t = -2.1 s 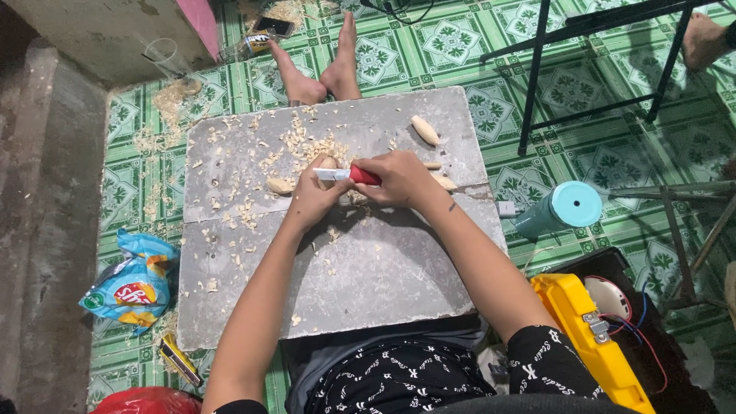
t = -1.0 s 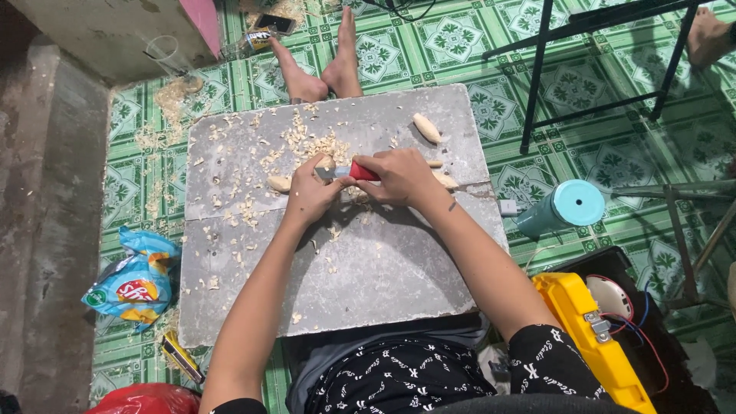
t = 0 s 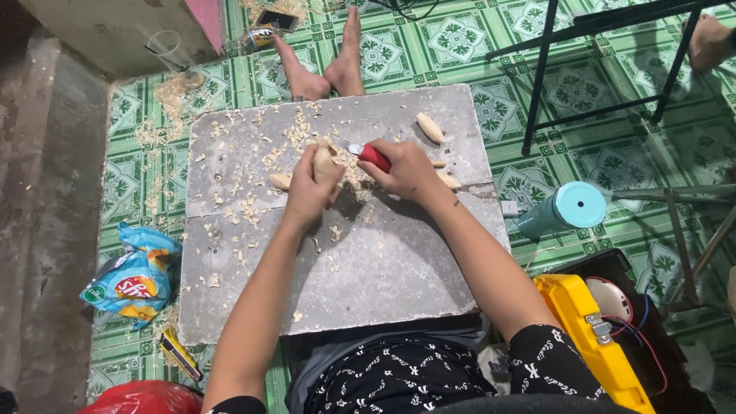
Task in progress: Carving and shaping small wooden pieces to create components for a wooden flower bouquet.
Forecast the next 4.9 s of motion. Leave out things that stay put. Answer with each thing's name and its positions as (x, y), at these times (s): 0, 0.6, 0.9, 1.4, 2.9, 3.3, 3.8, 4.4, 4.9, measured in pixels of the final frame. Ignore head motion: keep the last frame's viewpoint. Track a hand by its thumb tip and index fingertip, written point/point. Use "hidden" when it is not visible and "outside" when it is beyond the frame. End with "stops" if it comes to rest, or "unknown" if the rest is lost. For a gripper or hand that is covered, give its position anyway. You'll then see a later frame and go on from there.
red-handled carving knife: (365, 153) (366, 158) (356, 169) (357, 175) (358, 162) (360, 169) (376, 149) (371, 159) (368, 160)
large oval wooden piece with a dark spot: (323, 162) (325, 167) (328, 167) (330, 168) (325, 167) (327, 163) (353, 177) (355, 187) (354, 188)
left hand: (345, 171)/(334, 156) (348, 173)/(335, 162) (355, 180)/(342, 170) (361, 184)/(344, 180) (357, 172)/(336, 180) (362, 174)/(339, 170) (375, 185)/(348, 150) (449, 402)/(472, 397) (390, 407)/(415, 405)
right hand: (363, 166)/(368, 151) (363, 169)/(368, 156) (360, 183)/(360, 167) (364, 187)/(358, 170) (362, 175)/(360, 155) (362, 182)/(359, 166) (361, 161)/(364, 162) (371, 178)/(364, 171) (374, 180)/(362, 172)

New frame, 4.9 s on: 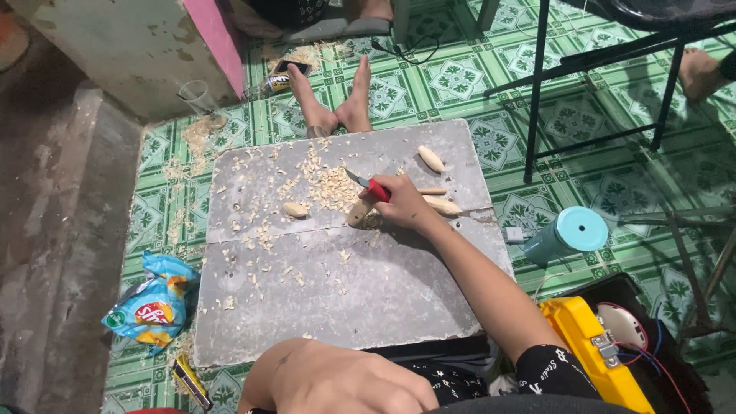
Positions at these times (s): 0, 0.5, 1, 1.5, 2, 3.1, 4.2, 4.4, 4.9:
red-handled carving knife: (371, 185) (368, 187) (370, 186) (396, 160) (388, 163) (370, 184) (374, 181) stops
large oval wooden piece with a dark spot: (359, 212) (358, 213) (359, 212) (358, 183) (344, 168) (344, 177) stops
left hand: outside outside outside (348, 176)/(337, 149) (360, 174)/(324, 144) (369, 190)/(356, 170) (377, 188)/(355, 192) stops
right hand: (377, 204)/(366, 196) (370, 204)/(368, 200) (374, 204)/(369, 200) (379, 167)/(377, 173) (371, 170)/(364, 164) (373, 196)/(370, 180) (378, 192)/(372, 172) stops

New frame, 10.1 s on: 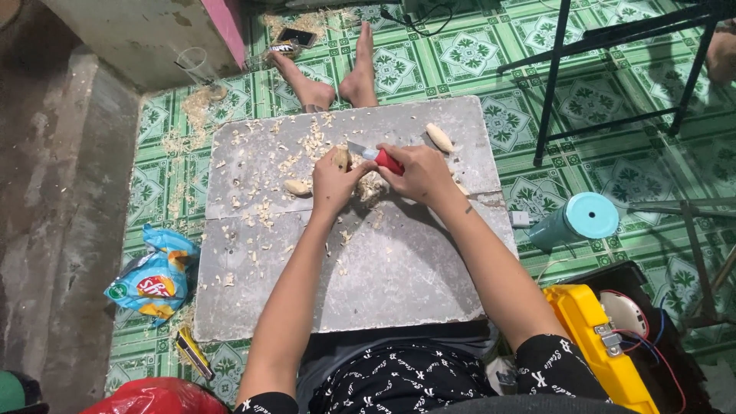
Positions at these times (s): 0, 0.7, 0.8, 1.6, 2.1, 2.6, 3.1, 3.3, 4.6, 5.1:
left hand: (378, 164)/(350, 170) (384, 176)/(369, 172) (383, 177)/(362, 161) (382, 167)/(358, 172) (381, 167)/(360, 168) (383, 177)/(366, 173) (384, 173)/(359, 179) (378, 166)/(351, 175) (378, 178)/(366, 177) (381, 170)/(358, 177)
right hand: (382, 170)/(380, 148) (383, 180)/(375, 160) (382, 180)/(375, 159) (383, 172)/(379, 151) (383, 170)/(382, 148) (384, 180)/(377, 159) (383, 175)/(379, 155) (383, 170)/(382, 149) (381, 182)/(374, 163) (384, 175)/(378, 155)

